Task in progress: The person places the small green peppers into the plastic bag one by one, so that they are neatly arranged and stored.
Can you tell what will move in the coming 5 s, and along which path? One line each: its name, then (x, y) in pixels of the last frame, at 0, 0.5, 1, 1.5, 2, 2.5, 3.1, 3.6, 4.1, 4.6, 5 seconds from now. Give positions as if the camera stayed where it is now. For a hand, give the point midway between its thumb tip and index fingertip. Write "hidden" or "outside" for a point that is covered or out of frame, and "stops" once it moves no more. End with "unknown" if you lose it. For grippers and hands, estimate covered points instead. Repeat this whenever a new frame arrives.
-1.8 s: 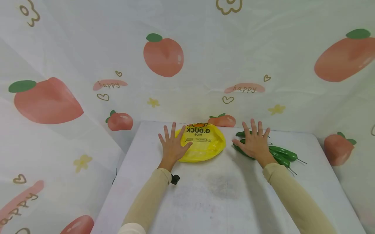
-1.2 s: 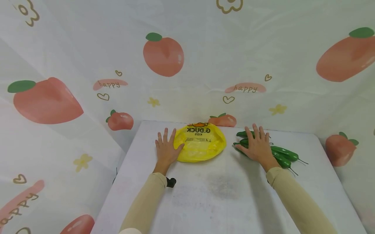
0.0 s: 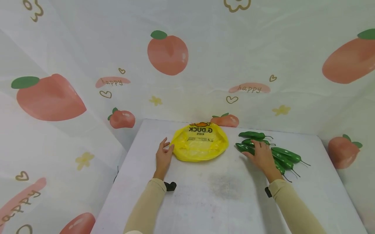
green pepper: (247, 150) (247, 150) (246, 150) (246, 148) (244, 144) (238, 138) (230, 135) (222, 131) (212, 132) (204, 133) (203, 135)
right hand: (247, 148) (247, 149) (245, 151) (245, 148) (243, 144) (239, 139) (230, 134) (221, 132) (212, 132) (205, 132) (203, 134)

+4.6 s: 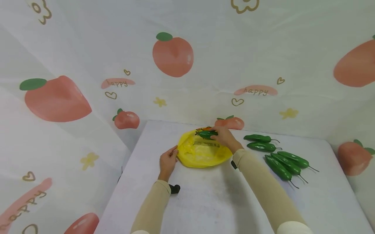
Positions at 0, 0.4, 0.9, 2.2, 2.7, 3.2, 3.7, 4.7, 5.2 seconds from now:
right hand: (209, 134) (207, 136) (203, 137) (200, 133) (206, 130) (213, 131) (223, 132) (245, 137) (252, 143)

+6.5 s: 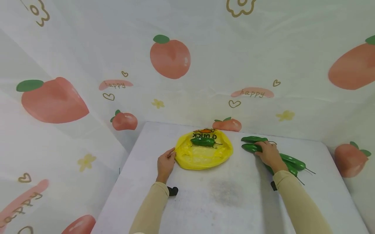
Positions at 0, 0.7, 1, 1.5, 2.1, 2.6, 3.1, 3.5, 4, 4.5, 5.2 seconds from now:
green pepper: (255, 148) (251, 144) (249, 143) (244, 141) (232, 141) (223, 142) (211, 144) (206, 142) (202, 143) (200, 145) (199, 147)
right hand: (255, 149) (252, 145) (250, 144) (245, 143) (233, 142) (224, 143) (213, 146) (207, 144) (201, 145) stops

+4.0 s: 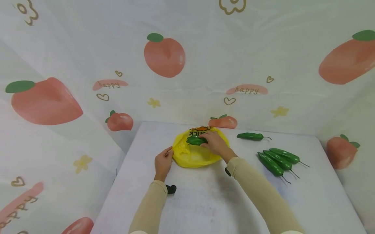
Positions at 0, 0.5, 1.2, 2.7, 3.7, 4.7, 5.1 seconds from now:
right hand: (198, 143) (196, 144) (196, 144) (210, 131) (230, 131) (245, 133) (247, 134)

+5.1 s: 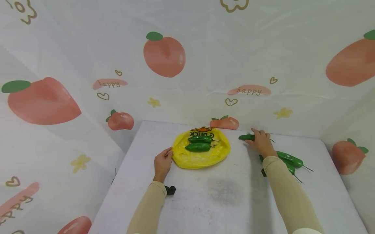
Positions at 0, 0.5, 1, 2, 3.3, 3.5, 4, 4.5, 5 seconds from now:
green pepper: (251, 137) (249, 141) (248, 142) (238, 136) (210, 142) (206, 142) (199, 145) (195, 149) (195, 152)
right hand: (249, 135) (249, 140) (248, 142) (238, 137) (211, 143) (206, 143) (198, 147) (196, 151) (194, 153)

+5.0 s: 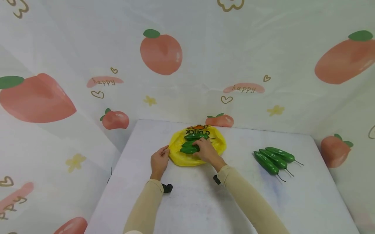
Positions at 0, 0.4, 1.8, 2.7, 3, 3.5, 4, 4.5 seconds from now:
right hand: (191, 151) (191, 150) (198, 142) (215, 145) (220, 146) (230, 149) (241, 155) (251, 159)

